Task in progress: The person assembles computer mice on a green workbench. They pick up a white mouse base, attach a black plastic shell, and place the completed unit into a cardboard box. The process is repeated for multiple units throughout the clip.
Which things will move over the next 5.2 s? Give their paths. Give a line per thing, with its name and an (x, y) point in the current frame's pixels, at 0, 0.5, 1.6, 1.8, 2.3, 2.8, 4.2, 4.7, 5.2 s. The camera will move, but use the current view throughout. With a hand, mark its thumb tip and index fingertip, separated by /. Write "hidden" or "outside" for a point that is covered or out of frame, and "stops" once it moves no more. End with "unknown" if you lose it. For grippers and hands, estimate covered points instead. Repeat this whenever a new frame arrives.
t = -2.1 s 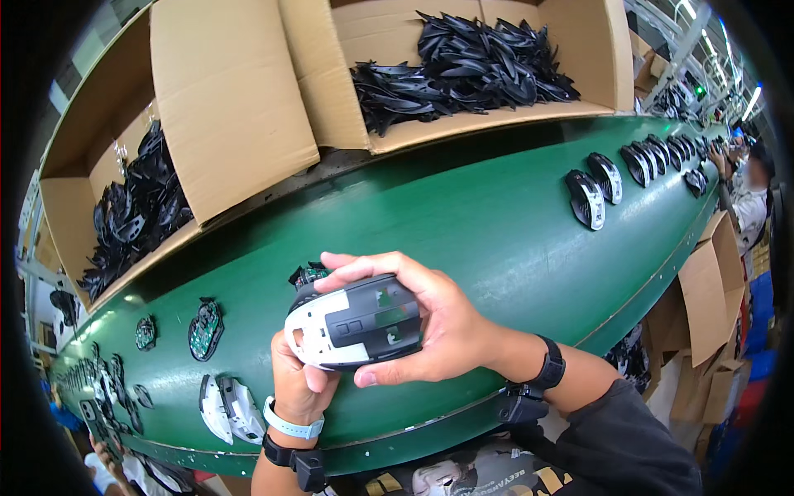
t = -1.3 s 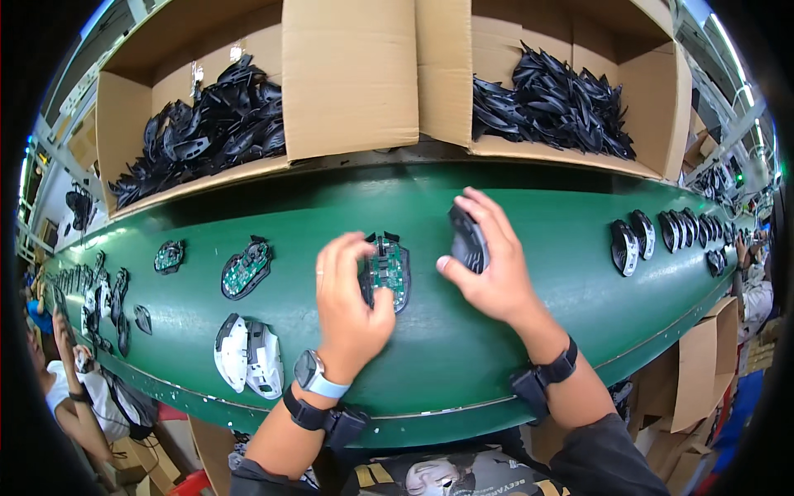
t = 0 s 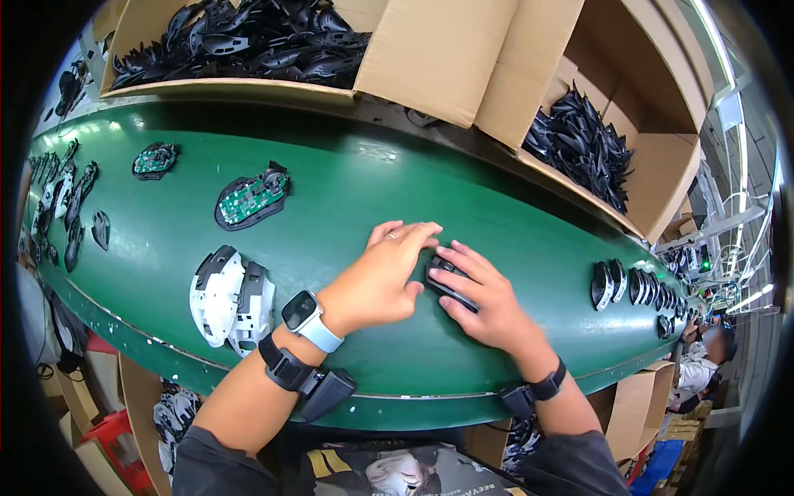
white and black mouse shell: (452, 280) (474, 281) (575, 288) (586, 289) stops
white and black mouse shell: (216, 295) (227, 282) (456, 247) (447, 262) (445, 262) (465, 241) (468, 235) (477, 235) (406, 224)
mouse base with green circuit board: (252, 197) (252, 197) (252, 197) (252, 197) (252, 197) (252, 197) (310, 200) (408, 227) hidden
black plastic side panel: hidden hidden (554, 181) (481, 265) (463, 264) hidden hidden hidden hidden
left hand: (418, 280)/(438, 230) (231, 285)/(195, 263) (446, 251)/(449, 229) (448, 290)/(453, 238) (454, 295)/(455, 236) (453, 257)/(435, 213) (318, 213)/(284, 182) (296, 188)/(293, 180) (301, 196)/(298, 190)
right hand: (447, 302)/(437, 277) (460, 291)/(459, 266) (558, 176)/(553, 177) (465, 278)/(478, 260) (449, 273)/(464, 247) (490, 262)/(495, 215) (447, 251)/(463, 212) (467, 240)/(470, 214) (410, 227)/(404, 198)

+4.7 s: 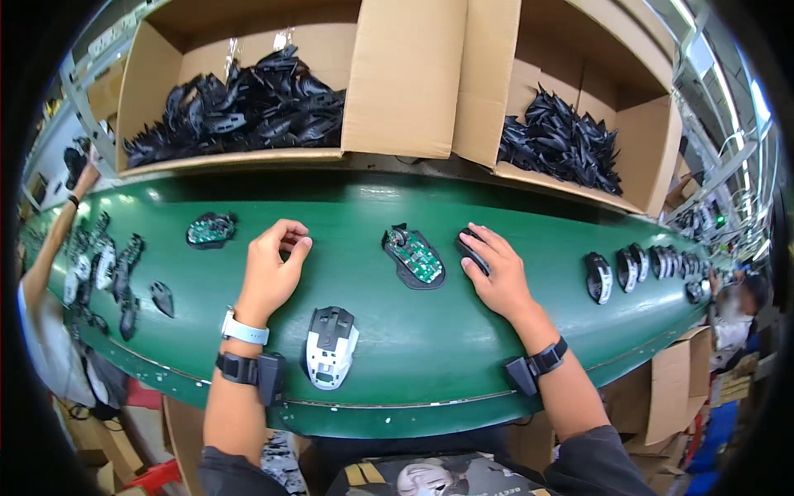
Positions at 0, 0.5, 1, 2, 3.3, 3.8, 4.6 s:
white and black mouse shell: (474, 252) (409, 254) (413, 257) (589, 264) (578, 271) (606, 284) (606, 284)
white and black mouse shell: hidden hidden hidden hidden (244, 357) (360, 234) (345, 229)
black slotted plastic side panel: (161, 298) (161, 298) (161, 298) (161, 298) (161, 298) (161, 298) (184, 309)
left hand: (310, 239)/(307, 233) (315, 245)/(312, 240) (309, 244)/(306, 241) (217, 464)/(216, 462) (284, 390)/(229, 313) (353, 220)/(365, 210) (347, 237)/(332, 193)
right hand: (468, 258)/(465, 235) (413, 256)/(403, 232) (415, 260)/(402, 237) (582, 264)/(583, 247) (575, 275)/(579, 260) (572, 255)/(596, 219) (189, 304)/(184, 287)

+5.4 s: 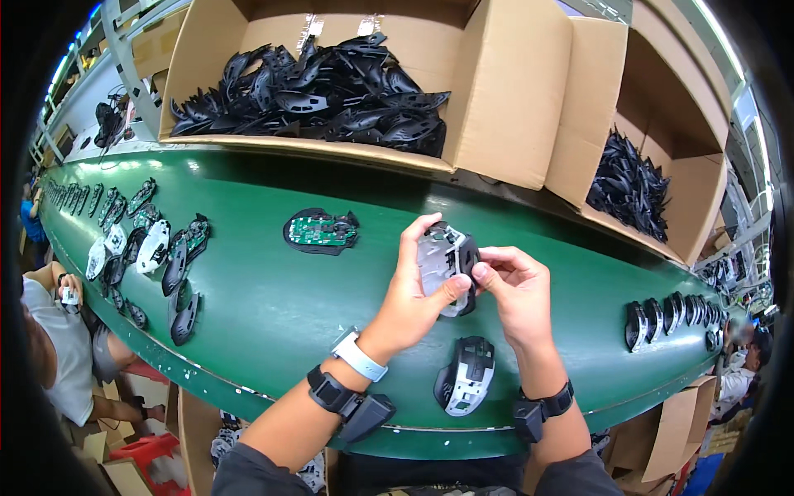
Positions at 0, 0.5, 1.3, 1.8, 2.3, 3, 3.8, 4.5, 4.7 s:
white and black mouse shell: (444, 265) (441, 259) (430, 265) (428, 262) (440, 260) (473, 248) (470, 292) (521, 264) (519, 267)
mouse base with green circuit board: (321, 231) (321, 231) (321, 231) (321, 231) (321, 231) (321, 231) (321, 231) (414, 247) (521, 307)
black slotted plastic side panel: (466, 272) (443, 256) hidden hidden hidden hidden hidden hidden hidden
black plastic side panel: hidden hidden hidden (603, 180) (468, 255) (471, 276) hidden hidden hidden
left hand: (469, 281)/(437, 216) (440, 258)/(419, 223) (383, 225)/(411, 212) (402, 246)/(417, 225) (412, 244)/(424, 225) (430, 264)/(443, 249) (444, 312)/(436, 255) (385, 240)/(369, 214) (446, 301)/(442, 285)
right hand: (474, 267)/(474, 254) (440, 278)/(441, 248) (582, 198)/(588, 187) (608, 193)/(603, 185) (469, 282)/(468, 274) (475, 292)/(485, 249) (473, 333)/(499, 253) (511, 283)/(515, 252) (506, 279)/(512, 255)

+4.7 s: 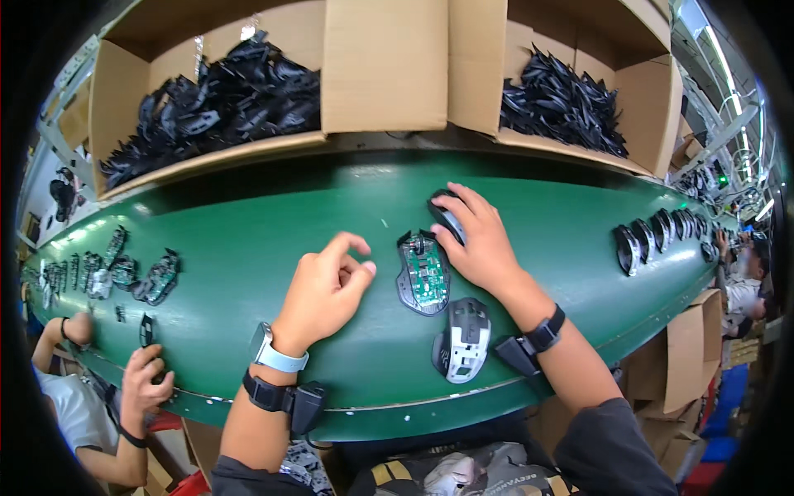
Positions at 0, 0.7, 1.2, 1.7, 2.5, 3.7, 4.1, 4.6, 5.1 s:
white and black mouse shell: (464, 340) (464, 340) (464, 340) (507, 345) (389, 232) (394, 233) (433, 221) (454, 227) (469, 243)
white and black mouse shell: (449, 216) (446, 250) (443, 251) (591, 234) hidden (613, 249) stops
black plastic side panel: hidden hidden hidden hidden hidden (420, 236) (452, 244) (436, 268) hidden
left hand: (370, 270)/(365, 254) (394, 296)/(400, 290) (381, 273)/(385, 268) (500, 367)/(470, 330) (401, 261)/(372, 216) (408, 259)/(394, 221) (423, 283)/(404, 236) (385, 258)/(400, 237) (382, 281)/(388, 239)
right hand: (440, 231)/(441, 204) (450, 264)/(435, 237) (445, 270)/(425, 247) (585, 240)/(592, 222) (534, 97)/(534, 98) (418, 278)/(421, 238) (423, 277)/(420, 243) (434, 284)/(453, 202) (433, 302)/(447, 214)

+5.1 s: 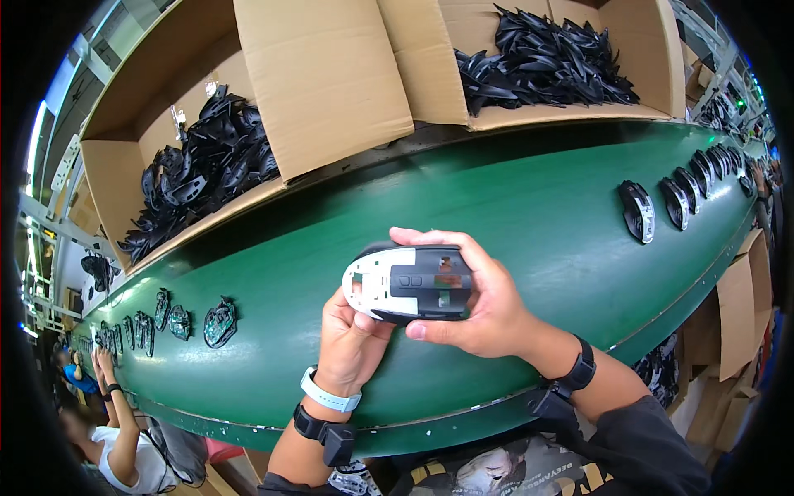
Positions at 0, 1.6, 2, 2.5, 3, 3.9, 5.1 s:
white and black mouse shell: (408, 284) (422, 290) (372, 306) (287, 316) (300, 310) (611, 203) (625, 229)
white and black mouse shell: hidden hidden hidden hidden hidden (327, 446) (296, 279)
mouse base with green circuit board: (220, 321) (267, 314) (293, 315) (274, 323) hidden hidden hidden
left hand: (360, 318)/(373, 268) (268, 333)/(247, 300) (292, 344)/(272, 292) (280, 333)/(258, 281) (181, 400)/(161, 384) (312, 452)/(320, 449) (272, 261)/(284, 239)
right hand: (409, 335)/(413, 236) (429, 308)/(409, 288) (378, 322)/(345, 303) (304, 329)/(275, 325) (316, 313)/(287, 306) (605, 202)/(601, 178) (204, 191)/(206, 177)

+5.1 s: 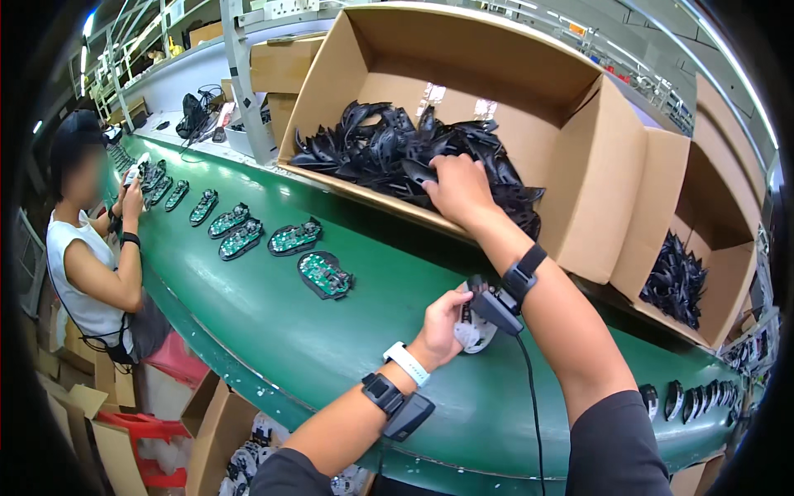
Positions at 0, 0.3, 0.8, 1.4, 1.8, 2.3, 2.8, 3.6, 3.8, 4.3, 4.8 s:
white and black mouse shell: (473, 319) (475, 304) (505, 344) (493, 340) (495, 338) (499, 344) (487, 341) (489, 341) (486, 346) (509, 357) (505, 375)
black slotted plastic side panel: (419, 172) (440, 187) (523, 356) (499, 346) (490, 330) (493, 338) hidden hidden hidden hidden hidden
black plastic side panel: hidden hidden hidden hidden hidden hidden hidden (657, 291) (533, 360) (528, 363) (516, 392)
left hand: (465, 292)/(487, 285) (481, 287)/(483, 284) (514, 343)/(515, 326) (495, 325)/(498, 322) (490, 337)/(487, 302) (492, 335)/(482, 311) (472, 304)/(492, 285) (478, 306)/(498, 296) (478, 310)/(495, 299) (503, 328)/(516, 310) (509, 347)/(503, 341)
right hand: (432, 184)/(438, 175) (474, 190)/(462, 179) (530, 352)/(537, 324) (499, 350)/(517, 315) (491, 350)/(488, 335) (495, 366)/(500, 348) (635, 278)/(639, 271) (660, 289)/(673, 258) (536, 365)/(543, 321) (532, 366)/(536, 326) (517, 391)/(515, 329)

